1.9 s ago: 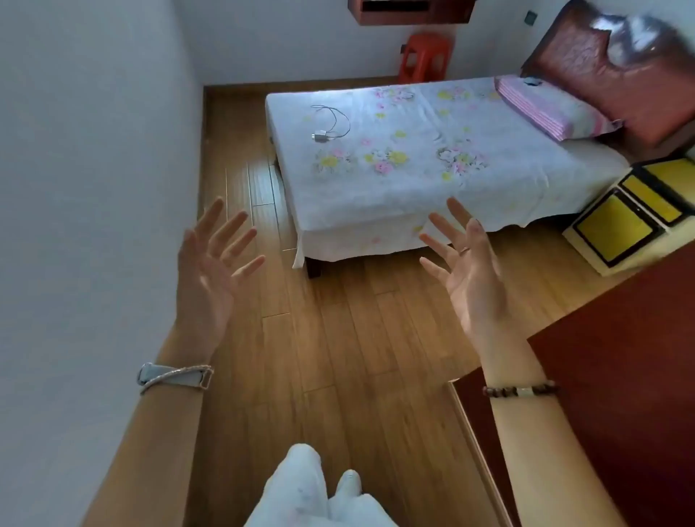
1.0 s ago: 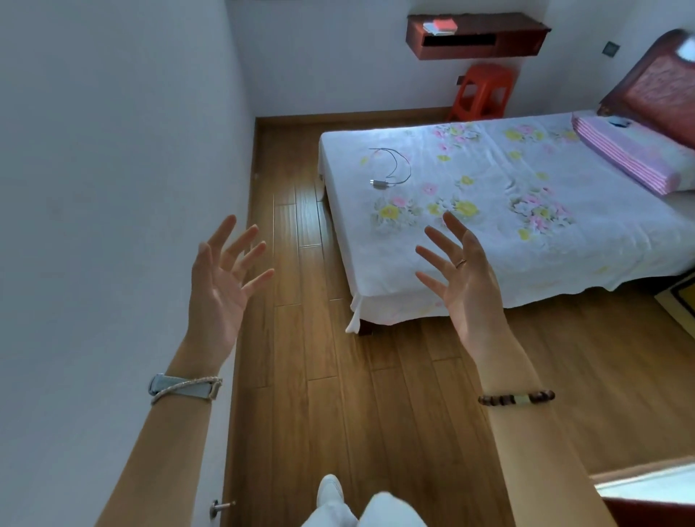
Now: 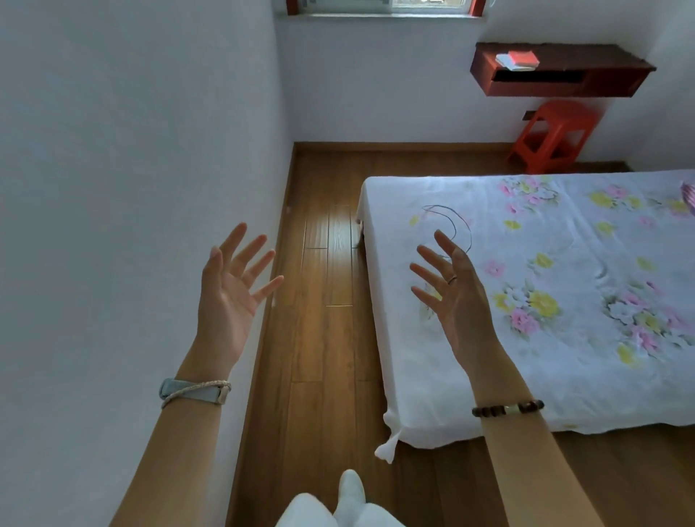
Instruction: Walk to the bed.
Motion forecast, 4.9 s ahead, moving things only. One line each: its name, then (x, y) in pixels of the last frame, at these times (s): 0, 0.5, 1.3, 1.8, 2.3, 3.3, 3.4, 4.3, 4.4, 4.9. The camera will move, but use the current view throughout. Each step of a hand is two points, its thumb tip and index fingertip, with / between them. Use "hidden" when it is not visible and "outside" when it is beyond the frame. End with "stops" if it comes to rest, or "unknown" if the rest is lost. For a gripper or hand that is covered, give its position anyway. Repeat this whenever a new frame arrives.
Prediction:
left hand: (218, 249)/(249, 226) (249, 150)/(267, 142) (284, 47)/(297, 48) (308, 14)/(317, 16) outside outside outside outside outside outside/(601, 6)
right hand: (454, 250)/(433, 230) (408, 153)/(397, 146) (390, 61)/(385, 59) (394, 27)/(390, 26) (390, 11)/(387, 11) outside outside outside (560, 1)/(567, 1) (613, 19)/(622, 20)

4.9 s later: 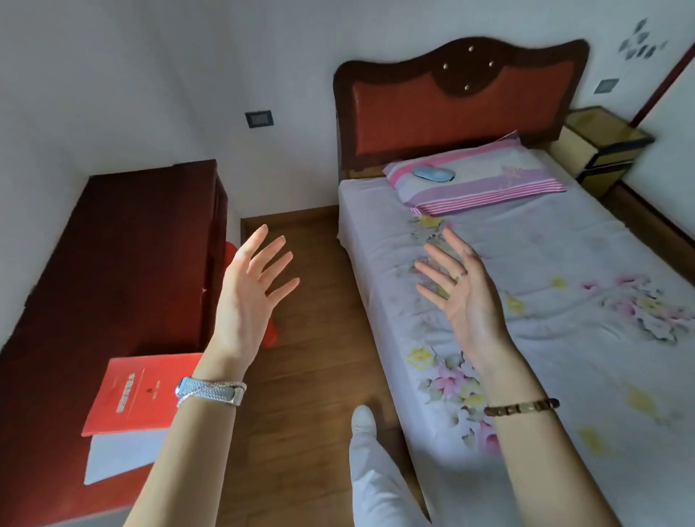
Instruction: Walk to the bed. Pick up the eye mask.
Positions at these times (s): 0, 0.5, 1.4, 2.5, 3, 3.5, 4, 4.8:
light blue eye mask: (433, 173) (433, 173) (433, 173) (433, 173) (430, 175) (441, 137) (446, 101) (444, 117)
left hand: (246, 251)/(266, 226) (286, 138)/(298, 133) (350, 65)/(360, 70) (412, 161)/(415, 162) (413, 170)/(413, 171) (423, 146)/(426, 156) (439, 114)/(451, 123) (444, 114)/(455, 114)
right hand: (462, 247)/(443, 227) (434, 143)/(422, 133) (433, 83)/(429, 83) (457, 161)/(457, 167) (444, 174)/(446, 178) (445, 137)/(442, 134) (446, 108)/(443, 105) (452, 110)/(462, 105)

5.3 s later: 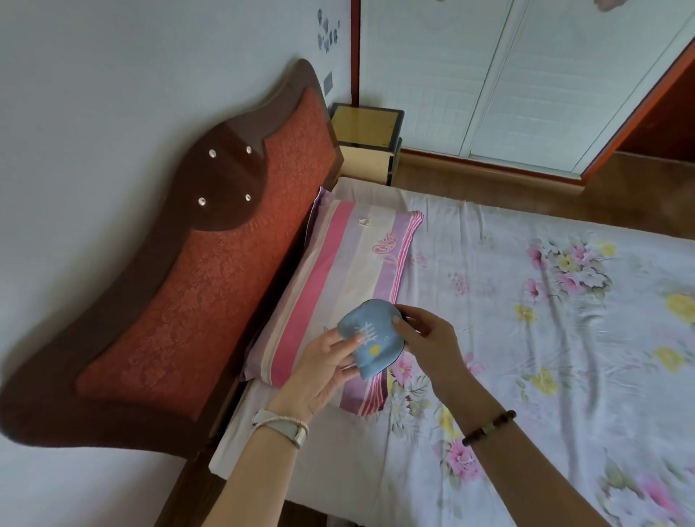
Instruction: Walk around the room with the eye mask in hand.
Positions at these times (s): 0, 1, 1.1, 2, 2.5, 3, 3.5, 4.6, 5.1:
light blue eye mask: (371, 336) (402, 367) (404, 364) (571, 461) outside outside hidden hidden hidden
left hand: (366, 337)/(367, 328) (398, 379)/(388, 353) (391, 367)/(382, 341) (552, 420)/(547, 412) outside outside unknown
right hand: (397, 320)/(392, 308) (425, 350)/(421, 353) (426, 354)/(423, 357) (621, 450)/(601, 441) outside unknown

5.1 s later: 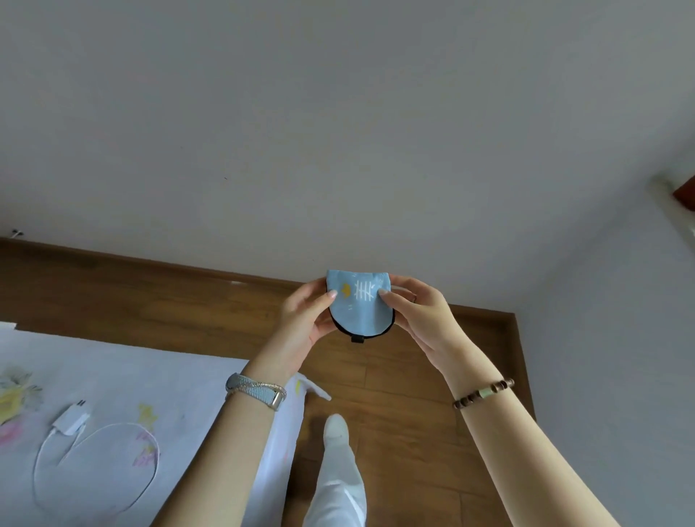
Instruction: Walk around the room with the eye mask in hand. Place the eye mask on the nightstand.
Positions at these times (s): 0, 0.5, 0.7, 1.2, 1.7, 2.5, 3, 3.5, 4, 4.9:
light blue eye mask: (361, 303) (310, 199) (293, 179) (218, 152) (109, 172) outside outside outside outside outside
left hand: (334, 295)/(339, 279) (288, 192)/(290, 185) (271, 173)/(273, 169) (199, 153)/(198, 148) (89, 178)/(85, 177) outside outside outside outside outside
right hand: (383, 291)/(380, 282) (326, 186)/(323, 182) (306, 166)/(302, 163) (226, 137)/(221, 139) (110, 155)/(103, 158) outside outside outside outside outside

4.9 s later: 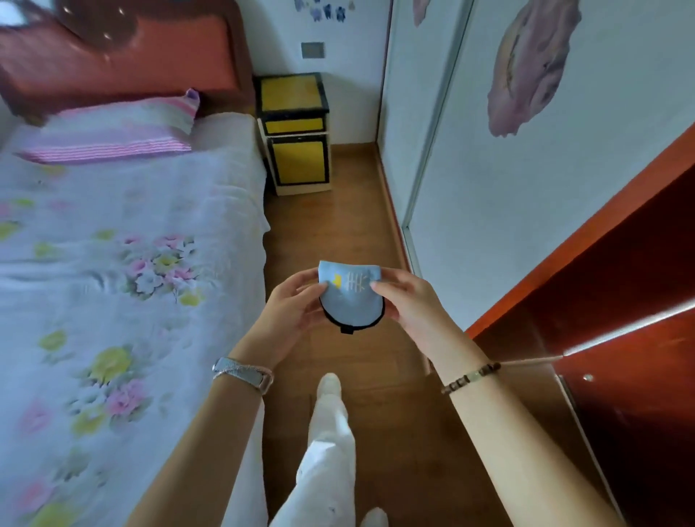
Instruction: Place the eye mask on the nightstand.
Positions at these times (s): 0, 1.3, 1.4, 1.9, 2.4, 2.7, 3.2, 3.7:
light blue eye mask: (351, 294) (286, 51) (277, 40) (222, 20) (208, 43) (207, 53) (218, 66) (249, 72)
left hand: (325, 283)/(330, 272) (271, 51)/(269, 52) (262, 47)/(260, 50) (212, 15)/(219, 22) (201, 38)/(199, 39) (200, 48)/(197, 53) (211, 64)/(209, 68) (239, 72)/(238, 71)
right hand: (371, 283)/(367, 271) (292, 36)/(289, 39) (284, 25)/(281, 27) (233, 27)/(225, 18) (213, 33)/(213, 42) (212, 45)/(212, 52) (222, 59)/(224, 65) (255, 67)/(258, 71)

